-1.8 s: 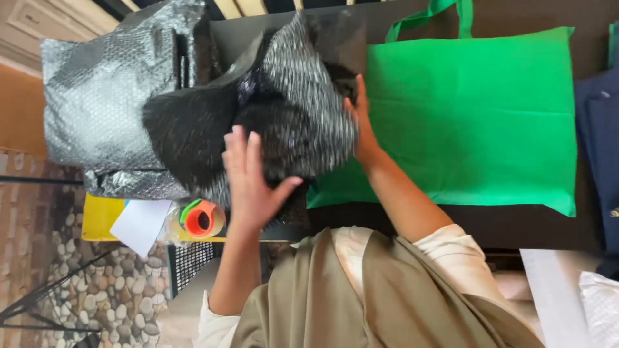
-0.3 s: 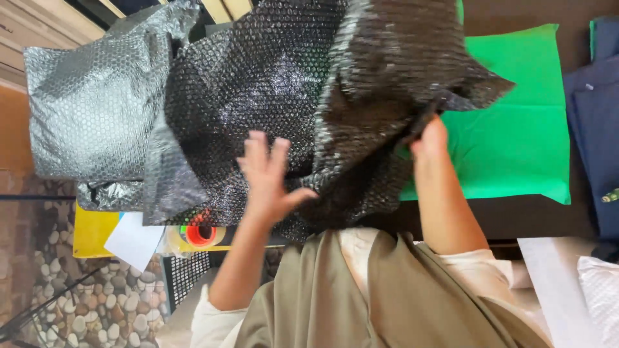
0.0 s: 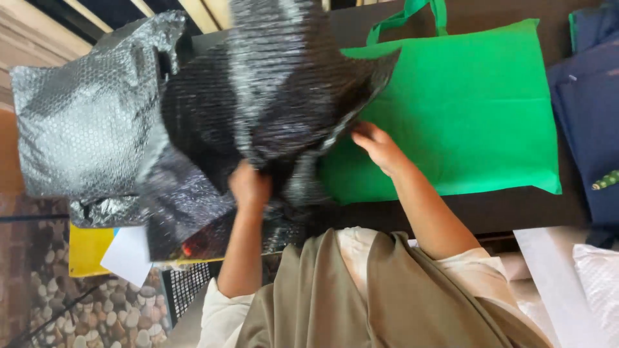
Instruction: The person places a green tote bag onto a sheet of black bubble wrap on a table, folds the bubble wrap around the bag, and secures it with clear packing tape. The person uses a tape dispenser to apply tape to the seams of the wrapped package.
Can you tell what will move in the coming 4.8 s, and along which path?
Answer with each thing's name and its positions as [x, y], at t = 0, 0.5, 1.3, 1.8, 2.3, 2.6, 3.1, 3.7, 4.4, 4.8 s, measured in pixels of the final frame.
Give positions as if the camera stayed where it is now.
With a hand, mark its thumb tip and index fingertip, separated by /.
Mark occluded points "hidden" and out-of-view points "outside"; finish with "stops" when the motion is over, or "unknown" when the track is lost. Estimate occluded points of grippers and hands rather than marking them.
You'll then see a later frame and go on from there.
black bubble wrap sheet: [266, 130] [273, 136] [409, 109] [392, 109] [416, 109] [416, 106] [363, 135] [383, 135] [411, 137] [396, 137]
green tote bag: [450, 116] [450, 116] outside outside outside outside outside outside outside outside
left hand: [267, 175]/[259, 169] [317, 180]/[298, 167] [435, 147]/[394, 125] [358, 193]/[336, 172] [270, 202]/[269, 190] [296, 182]/[267, 179] [269, 202]/[276, 189] [350, 184]/[314, 161] [491, 188]/[485, 147] [479, 172]/[488, 161]
right hand: [350, 135]/[353, 123] [555, 158]/[595, 169] outside [414, 192]/[421, 152] outside [569, 110]/[603, 69] [423, 169]/[441, 135] [522, 149]/[554, 146] outside [513, 118]/[529, 128]

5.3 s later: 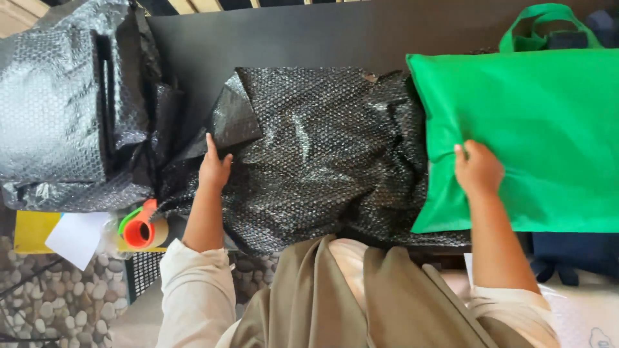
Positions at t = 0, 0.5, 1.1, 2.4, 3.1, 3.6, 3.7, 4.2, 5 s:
black bubble wrap sheet: [314, 155] [291, 146] [229, 126] [477, 139] [517, 163] [527, 156] [527, 156] [527, 156] [496, 120]
green tote bag: [532, 140] [500, 129] [394, 155] [322, 156] [310, 148] [307, 151] [306, 146] [337, 164] [326, 155]
left hand: [230, 156]/[207, 134] [134, 96]/[111, 83] [258, 157]/[257, 148] [206, 174]/[197, 177] [195, 174]/[190, 176] [212, 181]/[202, 180] [204, 185]/[194, 185] [213, 186]/[211, 183] [211, 161]/[213, 164]
right hand: [457, 147]/[468, 159] [538, 131]/[537, 125] [312, 159]/[315, 158] [456, 185]/[506, 184] outside [406, 156]/[427, 147] [412, 152]/[434, 145] [462, 149]/[461, 161] [534, 62]/[559, 49]

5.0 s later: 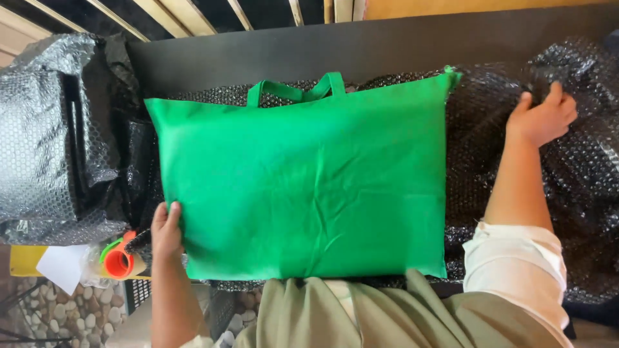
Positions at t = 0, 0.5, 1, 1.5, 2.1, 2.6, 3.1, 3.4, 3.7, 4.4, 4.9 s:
black bubble wrap sheet: [488, 155] [518, 184] [518, 184] [518, 184] [481, 200] [159, 227] [164, 206] [159, 201] [155, 192] [159, 187] [146, 185]
green tote bag: [309, 182] [314, 175] [337, 188] [327, 193] [341, 175] stops
left hand: [177, 204]/[180, 206] [197, 203]/[185, 193] [224, 220]/[216, 212] [212, 219]/[204, 216] [192, 266]/[181, 262] [178, 285]/[173, 292] [195, 287]/[191, 301] [191, 285]/[190, 301] [192, 276]/[172, 297] [154, 283]/[159, 283] [165, 279]/[149, 286]
right hand: [529, 95]/[557, 83] [414, 184]/[443, 157] [425, 206]/[454, 183] [416, 208]/[444, 185] [279, 257]/[269, 232] [183, 300]/[178, 265] [237, 111]/[247, 80] [243, 91]/[246, 79] [236, 86]/[232, 67] [199, 66]/[210, 74] [143, 85]/[130, 71]

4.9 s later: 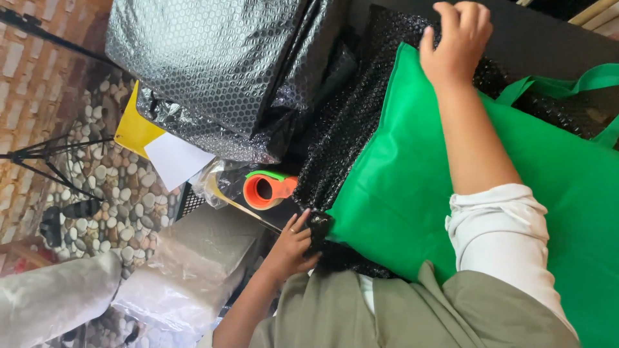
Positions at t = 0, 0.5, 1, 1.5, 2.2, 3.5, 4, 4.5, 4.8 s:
black bubble wrap sheet: [339, 140] [329, 142] [317, 180] [344, 158] [344, 158] outside outside outside [323, 185]
green tote bag: [445, 184] [445, 184] [445, 184] [445, 184] [581, 284] [515, 236] [510, 236] [524, 232] [524, 232]
left hand: [320, 251]/[303, 252] [267, 194]/[267, 181] [284, 202]/[283, 176] [313, 186]/[305, 169] [396, 231]/[374, 196] [375, 193]/[364, 185] [360, 194]/[351, 187] [293, 219]/[273, 218] [288, 223]/[271, 212]
right hand: [428, 31]/[438, 8] [311, 183]/[308, 183] [327, 179]/[321, 163] [489, 241]/[507, 225] outside outside outside [411, 212]/[409, 197] [308, 169]/[294, 164]

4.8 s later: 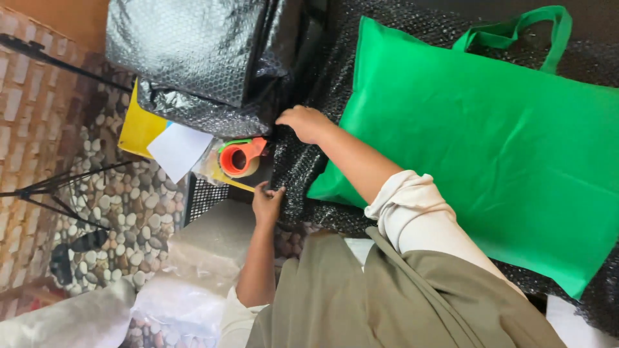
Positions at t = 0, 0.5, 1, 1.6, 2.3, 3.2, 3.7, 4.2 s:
black bubble wrap sheet: [309, 145] [310, 135] [359, 123] [375, 122] [378, 124] [371, 149] [382, 132] outside
left hand: [284, 188]/[267, 183] [278, 185]/[275, 184] [342, 214]/[336, 212] [375, 225]/[372, 219] [372, 228]/[373, 221] [320, 227]/[311, 212] [379, 230]/[382, 183] [388, 221]/[392, 184]
right hand: [293, 127]/[279, 125] [292, 104]/[307, 113] [387, 71]/[400, 73] [395, 48]/[427, 24] [416, 38]/outside [360, 181]/[361, 142] [390, 209]/[391, 169] [510, 249]/[510, 223]

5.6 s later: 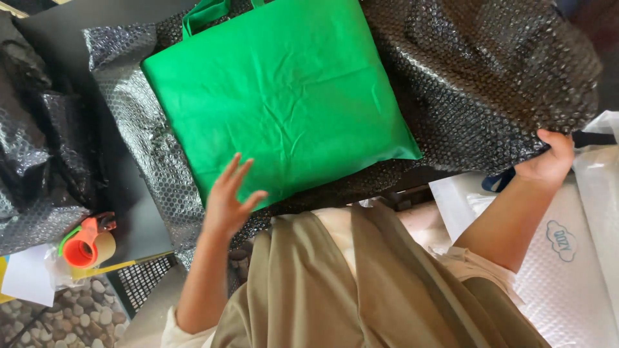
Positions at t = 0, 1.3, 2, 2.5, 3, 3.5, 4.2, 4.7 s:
black bubble wrap sheet: [464, 82] [283, 106] [288, 107] [290, 108] [274, 95] [267, 83] [252, 76] [236, 113]
left hand: [266, 195]/[251, 161] [194, 113]/[184, 125] [202, 115]/[189, 117] [204, 115]/[192, 115] [202, 118]/[188, 119] [200, 115]/[188, 118] [153, 103]/[153, 93] [185, 196]/[155, 156]
right hand: [540, 133]/[554, 106] [332, 222]/[309, 209] [410, 195]/[405, 162] [437, 196]/[437, 193] [415, 67]/[413, 66] outside [235, 51]/[227, 32] [243, 196]/[229, 177]

